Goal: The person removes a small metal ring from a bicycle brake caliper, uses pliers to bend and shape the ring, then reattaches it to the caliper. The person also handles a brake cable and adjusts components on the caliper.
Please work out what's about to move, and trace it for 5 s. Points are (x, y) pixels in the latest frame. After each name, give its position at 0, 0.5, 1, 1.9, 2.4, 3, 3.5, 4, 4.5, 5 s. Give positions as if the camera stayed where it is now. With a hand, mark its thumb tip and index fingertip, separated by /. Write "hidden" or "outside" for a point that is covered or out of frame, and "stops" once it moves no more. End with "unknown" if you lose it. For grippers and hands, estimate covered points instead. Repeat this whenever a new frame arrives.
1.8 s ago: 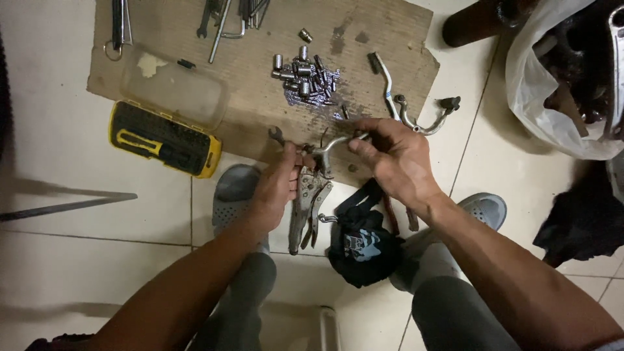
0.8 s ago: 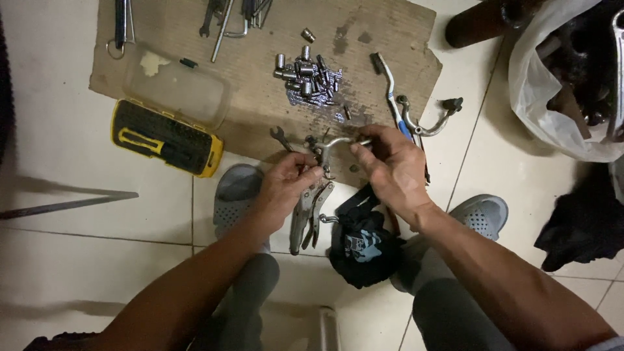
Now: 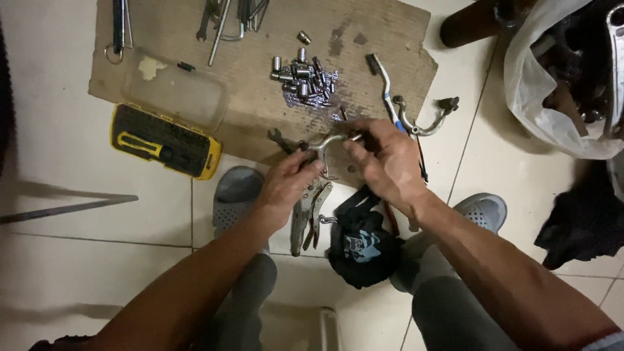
left hand: (323, 161)/(319, 154) (322, 155)/(317, 151) (326, 156)/(323, 152) (324, 156)/(321, 142) (327, 155)/(321, 142) (326, 154)/(321, 142) (329, 151)/(322, 144) (326, 150)/(318, 145) (329, 143)/(326, 136) (329, 143)/(330, 135)
right hand: (345, 143)/(350, 123) (346, 143)/(345, 123) (338, 147)/(330, 128) (336, 148)/(334, 134) (340, 149)/(333, 135) (345, 163)/(340, 136) (334, 145)/(332, 132) (331, 141)/(329, 126) (340, 149)/(338, 139) (337, 151)/(354, 114)

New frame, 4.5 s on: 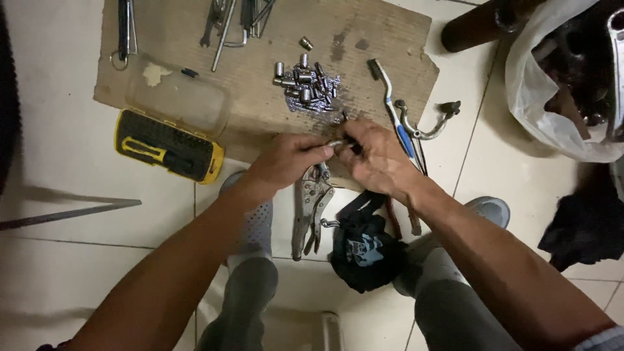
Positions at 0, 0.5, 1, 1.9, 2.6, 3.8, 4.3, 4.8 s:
silver brake caliper arm with pivot bolt and spring: (333, 144) (342, 145) (336, 142) (327, 142) (314, 138) stops
silver Y-shaped brake caliper arm with pad: (429, 132) (429, 132) (429, 132) (429, 132) (431, 139) (320, 171) (325, 171) (401, 126)
left hand: (333, 147)/(330, 140) (333, 147)/(334, 138) (333, 146)/(331, 136) (330, 145)/(323, 137) (312, 138)/(309, 132) (308, 138)/(309, 136) (311, 137)/(309, 135) (319, 149)/(310, 133)
right hand: (343, 152)/(341, 143) (341, 155)/(358, 118) (339, 189)/(342, 194) (439, 140)/(441, 114) (451, 122)/(458, 109) (342, 194)/(361, 187) (350, 189)/(363, 181) (417, 143)/(437, 145)

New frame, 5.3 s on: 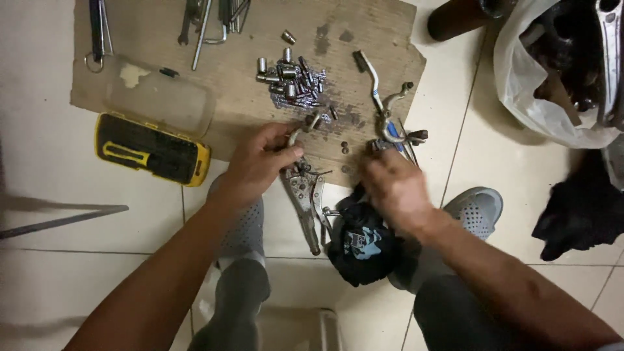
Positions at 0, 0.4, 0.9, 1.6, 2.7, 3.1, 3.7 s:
small metal ring washer: (345, 169) hidden hidden (337, 174) (300, 169) hidden hidden
left hand: (305, 148)/(293, 129) (298, 137)/(296, 131) (296, 136)/(294, 129) (294, 135)/(293, 128) (274, 115)/(291, 126) stops
right hand: (360, 174)/(361, 170) (341, 174)/(341, 175) (351, 169)/(354, 173) (337, 173)/(336, 173) (302, 170)/(298, 164) (303, 171)/(300, 166) (307, 168)/(301, 156)

